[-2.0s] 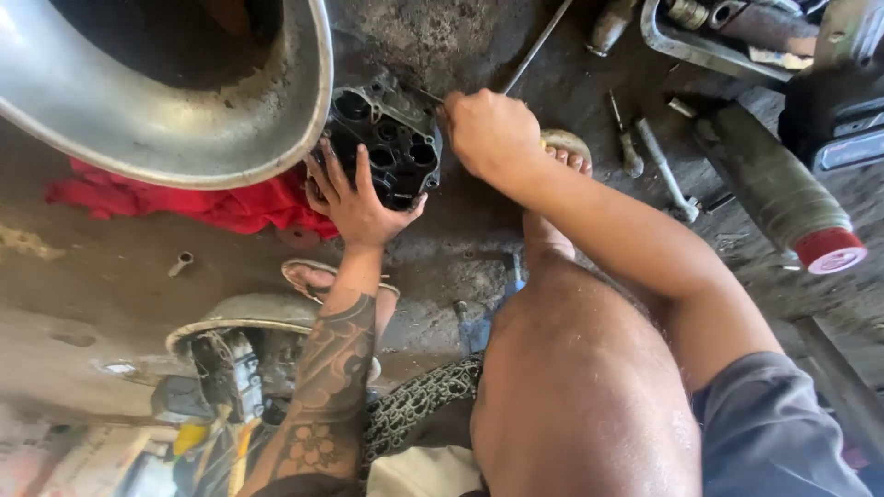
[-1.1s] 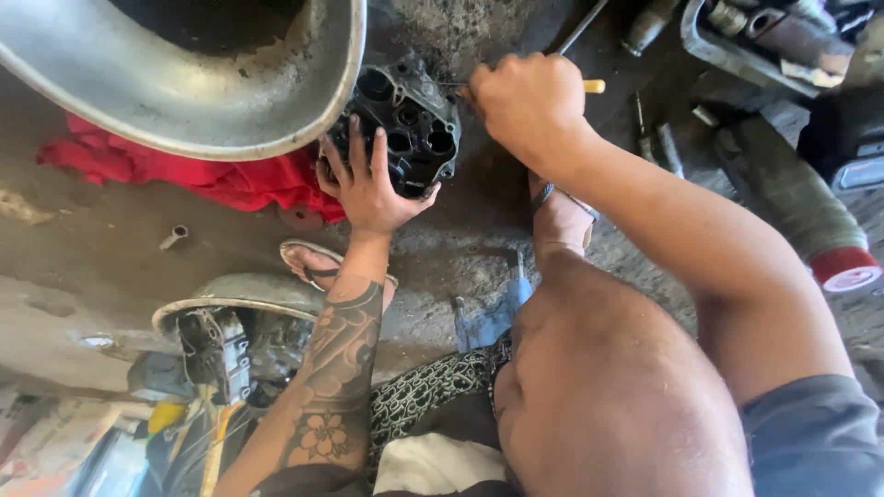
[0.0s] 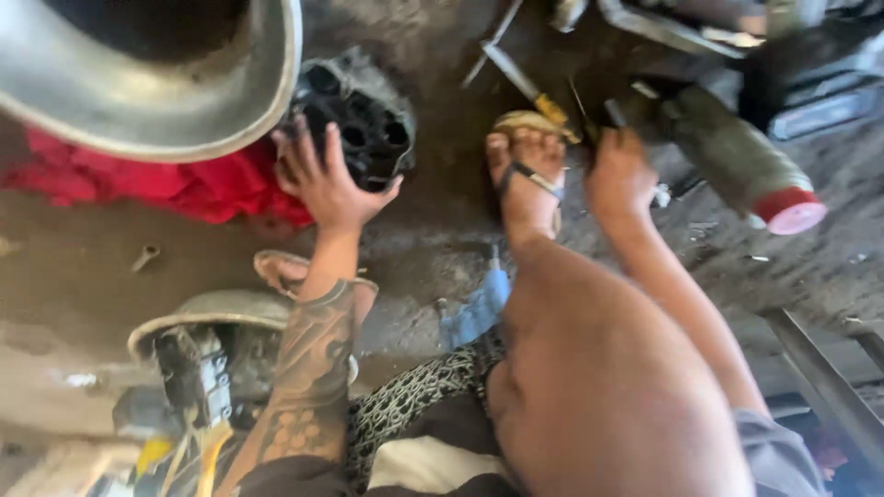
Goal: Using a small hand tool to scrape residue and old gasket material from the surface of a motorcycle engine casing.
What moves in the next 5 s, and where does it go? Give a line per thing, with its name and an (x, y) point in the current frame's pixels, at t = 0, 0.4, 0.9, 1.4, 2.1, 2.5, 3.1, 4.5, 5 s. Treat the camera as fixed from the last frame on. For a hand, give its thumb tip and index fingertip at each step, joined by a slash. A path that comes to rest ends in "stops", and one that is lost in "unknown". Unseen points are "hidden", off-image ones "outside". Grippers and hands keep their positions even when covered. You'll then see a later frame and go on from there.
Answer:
yellow and black screwdriver: (587, 121) (440, 106) (425, 92) (408, 118) (409, 120) (405, 105) (378, 86) (390, 100) (379, 94)
black engine casing half: (351, 121) (366, 126) (363, 127) (360, 125) (360, 129) (365, 124) (370, 119) (367, 119) (361, 118)
right hand: (600, 160)/(608, 139) (457, 128)/(453, 106) (437, 110)/(432, 70) (418, 141)/(406, 104) (425, 140)/(410, 106) (432, 121)/(410, 92) (418, 111)/(384, 73) (423, 130)/(391, 94) (411, 129)/(385, 84)

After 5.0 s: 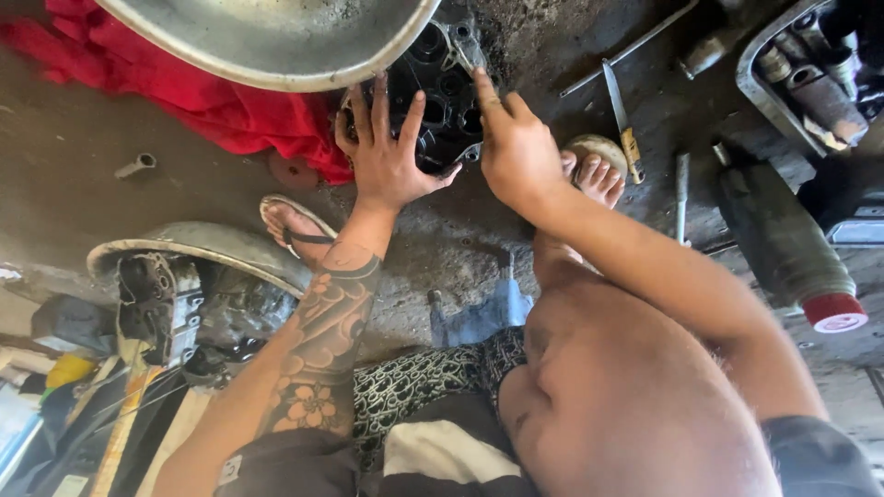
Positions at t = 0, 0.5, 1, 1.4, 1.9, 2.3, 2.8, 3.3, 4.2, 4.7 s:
yellow and black screwdriver: (477, 76) (483, 83) (469, 83) (481, 99) (497, 63) (486, 79) (499, 81) (497, 102) (478, 114) (470, 119)
black engine casing half: (425, 91) (431, 98) (424, 96) (428, 95) (435, 99) (444, 121) (452, 128) (448, 124) (444, 127) (432, 129)
left hand: (457, 152)/(421, 91) (458, 158)/(422, 97) (458, 153)/(425, 91) (460, 151)/(424, 92) (461, 159)/(430, 95) (465, 171)/(442, 110) (470, 168)/(446, 111) (464, 172)/(440, 111) (461, 172)/(440, 110) (456, 158)/(431, 107)
right hand: (489, 121)/(482, 68) (521, 123)/(496, 68) (488, 127)/(479, 66) (485, 126)/(483, 68) (539, 99)/(531, 77) (525, 105)/(501, 79) (517, 150)/(508, 79) (514, 121)/(487, 92) (486, 95)/(491, 79) (465, 135)/(477, 100)

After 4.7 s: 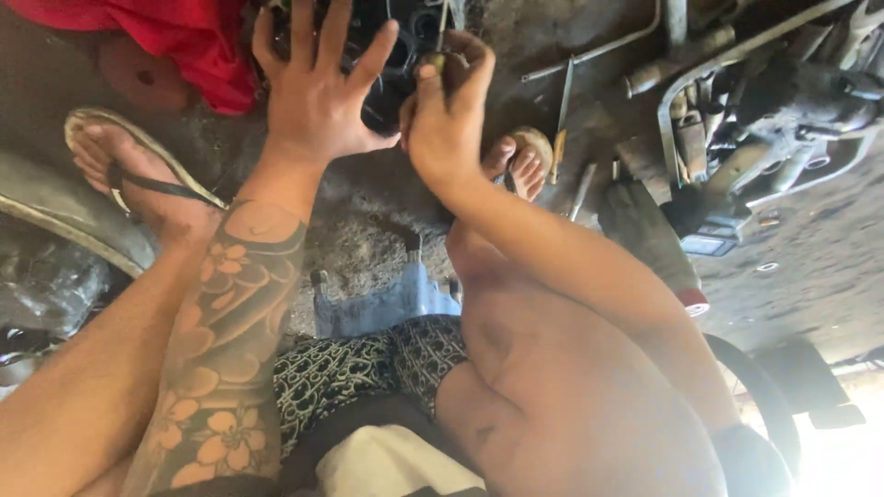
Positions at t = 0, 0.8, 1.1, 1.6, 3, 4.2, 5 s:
yellow and black screwdriver: (438, 58) (500, 55) (483, 46) (461, 34) (462, 47) outside (516, 28)
black engine casing half: (380, 52) (390, 42) (395, 52) (387, 42) (386, 38) (380, 16) (382, 34)
left hand: (391, 102)/(396, 21) (396, 114)/(400, 29) (394, 120)/(404, 31) (394, 108)/(409, 24) (397, 113)/(404, 17) (393, 102)/(398, 10) (391, 115)/(397, 20)
right hand: (427, 76)/(453, 38) (506, 84)/(494, 36) (499, 33)/(500, 30) (436, 98)/(443, 57) (451, 73)/(466, 19) (432, 68)/outside (526, 43)/(523, 9)

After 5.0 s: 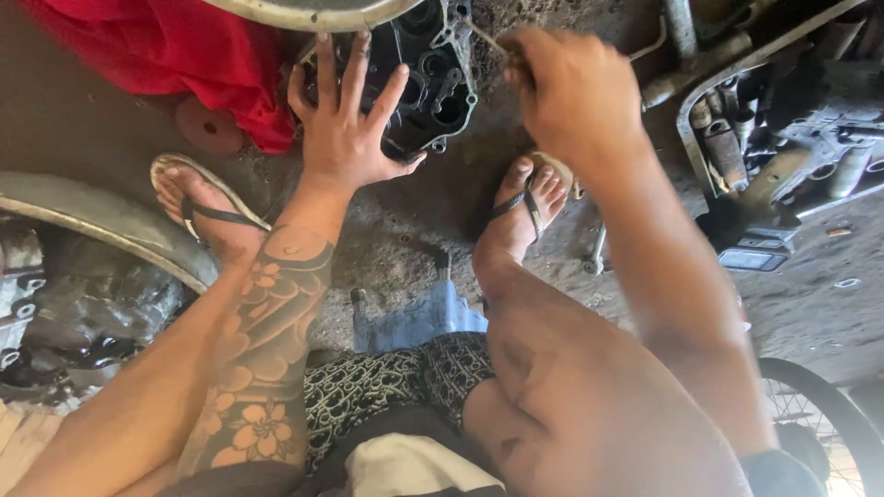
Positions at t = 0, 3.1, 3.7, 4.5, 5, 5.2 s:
yellow and black screwdriver: (508, 58) hidden (536, 78) (482, 131) (464, 168) (454, 164)
black engine casing half: (401, 76) (408, 111) (405, 104) (390, 100) (388, 90) (382, 97)
left hand: (416, 144)/(410, 63) (408, 172)/(426, 95) (409, 162)/(416, 84) (402, 170)/(401, 83) (407, 175)/(398, 80) (400, 171)/(396, 84)
right hand: (519, 70)/(513, 41) (610, 101)/(609, 113) (548, 100)/(532, 81) (489, 148)/(481, 119) (469, 120)/(452, 129) (468, 119)/(448, 118)

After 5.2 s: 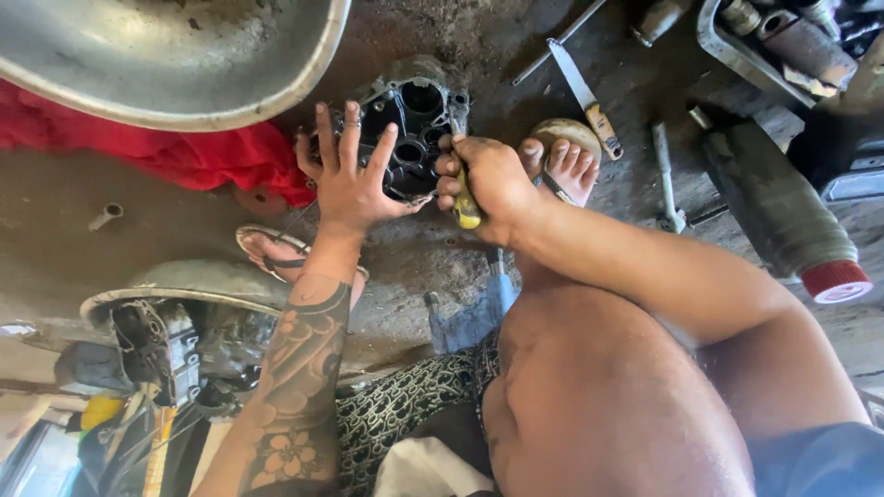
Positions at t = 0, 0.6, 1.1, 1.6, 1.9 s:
yellow and black screwdriver: (463, 182) (480, 143) (514, 122) (572, 105) (524, 60)
black engine casing half: (395, 135) (402, 127) (412, 137) (432, 146) (437, 145)
left hand: (435, 191)/(400, 122) (437, 185)/(402, 115) (447, 177)/(413, 114) (436, 198)/(425, 126) (444, 195)/(426, 127)
right hand: (462, 136)/(445, 141) (486, 144)/(471, 163) (534, 150)/(526, 116) (568, 132)/(554, 84) (531, 77)/(510, 73)

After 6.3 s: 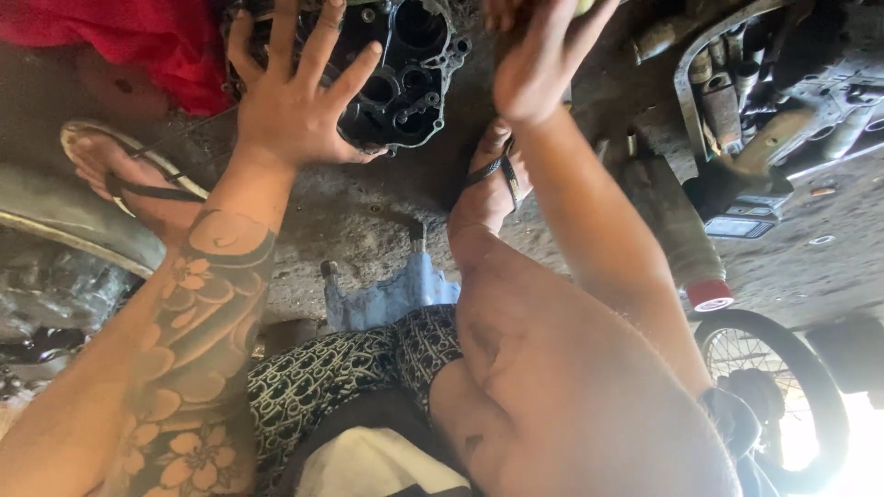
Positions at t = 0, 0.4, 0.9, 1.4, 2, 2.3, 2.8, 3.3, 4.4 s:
yellow and black screwdriver: hidden (537, 13) (580, 50) (684, 135) (800, 183) (645, 166) (357, 88) (102, 76) (560, 113)
red cloth: (131, 39) (131, 39) (131, 39) (131, 39) (131, 39) outside outside outside outside
black engine casing half: (362, 69) (361, 71) (363, 65) (390, 61) (354, 111) (354, 111) (354, 111) (354, 111) (440, 97)
left hand: (368, 135)/(382, 42) (368, 136)/(381, 42) (372, 133)/(384, 37) (411, 145)/(396, 50) (570, 233)/(563, 168) outside outside outside (399, 99)/outside

